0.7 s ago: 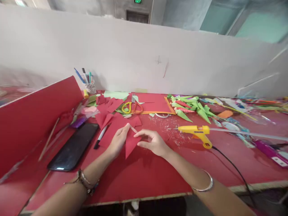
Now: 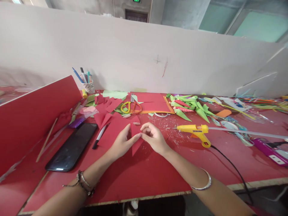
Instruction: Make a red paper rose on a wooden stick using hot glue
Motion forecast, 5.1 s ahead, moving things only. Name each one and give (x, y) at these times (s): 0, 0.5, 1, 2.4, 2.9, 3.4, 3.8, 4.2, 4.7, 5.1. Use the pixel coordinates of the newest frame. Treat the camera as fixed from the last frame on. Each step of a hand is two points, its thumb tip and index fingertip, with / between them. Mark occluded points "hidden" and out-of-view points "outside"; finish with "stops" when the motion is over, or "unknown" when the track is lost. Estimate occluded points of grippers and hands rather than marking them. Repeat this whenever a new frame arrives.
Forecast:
small folded red paper: (136, 139) (135, 136) (133, 135) (136, 131) (135, 136) (138, 132) (139, 136) (140, 139) (140, 137) (137, 135)
left hand: (140, 133)/(138, 130) (135, 128)/(135, 136) (133, 125)/(131, 139) (140, 134)/(135, 144) (137, 132)/(135, 135) (135, 129)/(136, 127) (137, 136)/(135, 141) (140, 135)/(136, 143) (139, 133)/(136, 140) (137, 131)/(134, 138)
right hand: (140, 134)/(142, 131) (140, 132)/(141, 139) (140, 136)/(136, 133) (141, 131)/(140, 136) (138, 136)/(136, 138) (142, 129)/(140, 134) (140, 132)/(144, 141) (142, 130)/(147, 138) (140, 131)/(145, 140) (139, 134)/(143, 144)

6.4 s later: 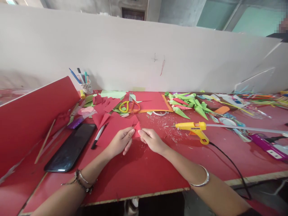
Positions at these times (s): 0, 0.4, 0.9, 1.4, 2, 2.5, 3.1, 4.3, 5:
small folded red paper: (136, 131) (132, 144) (131, 145) (136, 133) (143, 122) (142, 116) stops
red paper sheet: (113, 127) (113, 127) (113, 127) (113, 127) (113, 127) (118, 132) (128, 141) (145, 157) (144, 156)
left hand: (135, 129)/(133, 139) (137, 134)/(132, 143) (134, 130)/(129, 142) (135, 132)/(134, 142) (126, 138)/(125, 121) (112, 139)/(103, 132) (119, 139)/(122, 131) (148, 166)/(145, 142) (146, 167)/(144, 139)
right hand: (139, 130)/(145, 140) (135, 140)/(143, 147) (133, 142)/(143, 148) (138, 130)/(142, 140) (147, 120)/(148, 130) (144, 125)/(142, 124) (143, 147)/(132, 145) (146, 149)/(149, 150) (145, 147)/(148, 148)

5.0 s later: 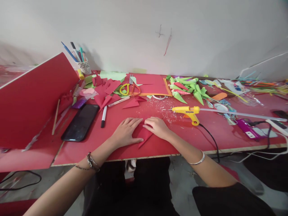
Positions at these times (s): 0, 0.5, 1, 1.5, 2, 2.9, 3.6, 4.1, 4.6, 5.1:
red paper sheet: (142, 132) (141, 132) (142, 132) (142, 133) (144, 135) (144, 136) (145, 136) (146, 135) (147, 134) (149, 132)
right hand: (143, 126)/(146, 127) (143, 125)/(145, 126) (143, 124)/(147, 126) (143, 123)/(146, 126) (143, 123)/(147, 126) (145, 124)/(147, 125) (146, 123)/(148, 125) (149, 147)/(144, 144) (150, 149)/(144, 142) (165, 131)/(160, 127)

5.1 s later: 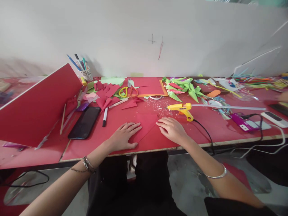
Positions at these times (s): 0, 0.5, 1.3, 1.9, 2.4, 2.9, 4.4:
red paper sheet: (145, 128) (144, 129) (141, 135) (138, 135) (137, 131) (137, 130) (135, 135)
left hand: (136, 144)/(142, 127) (138, 146)/(141, 124) (133, 132)/(137, 130) (130, 144)/(136, 139) (131, 139)/(129, 140) (129, 137)/(123, 142) (120, 147)/(129, 143)
right hand: (161, 127)/(156, 124) (154, 127)/(150, 120) (150, 142)/(145, 127) (144, 144)/(139, 140) (140, 136)/(142, 135) (141, 134)/(148, 136) (139, 144)/(131, 140)

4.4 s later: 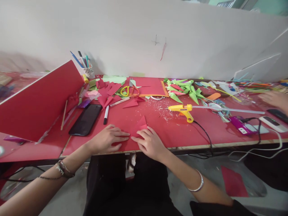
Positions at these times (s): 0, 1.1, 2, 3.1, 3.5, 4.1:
red paper sheet: (136, 134) (134, 134) (144, 129) stops
left hand: (121, 144)/(130, 141) (119, 147)/(129, 141) (139, 131)/(139, 129) (144, 129)/(145, 120) (142, 131)/(146, 123) (146, 137)/(148, 127)
right hand: (139, 143)/(131, 138) (139, 133)/(134, 121) (152, 119)/(147, 122) (153, 121)/(150, 121) (153, 124)/(151, 119) (153, 128)/(152, 121)

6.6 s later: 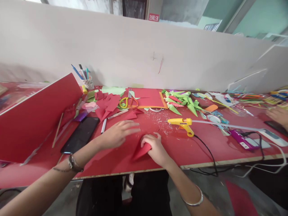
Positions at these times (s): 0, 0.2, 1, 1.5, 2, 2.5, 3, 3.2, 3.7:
red paper sheet: (141, 149) (141, 154) (135, 147) (134, 145) (133, 145) (134, 145) (133, 144) (131, 144) (129, 146)
left hand: (122, 135)/(140, 131) (128, 153)/(142, 148) (126, 155)/(129, 153) (124, 148)/(121, 151) (123, 147)/(119, 151) (124, 153)/(133, 143) (120, 154)/(134, 142) stops
right hand: (148, 145)/(142, 147) (147, 147)/(139, 148) (144, 152)/(142, 153) (142, 144)/(145, 149) (142, 141)/(145, 147) (142, 142)/(144, 147) (142, 142)/(142, 139) (133, 155)/(126, 150) (127, 165)/(125, 153)

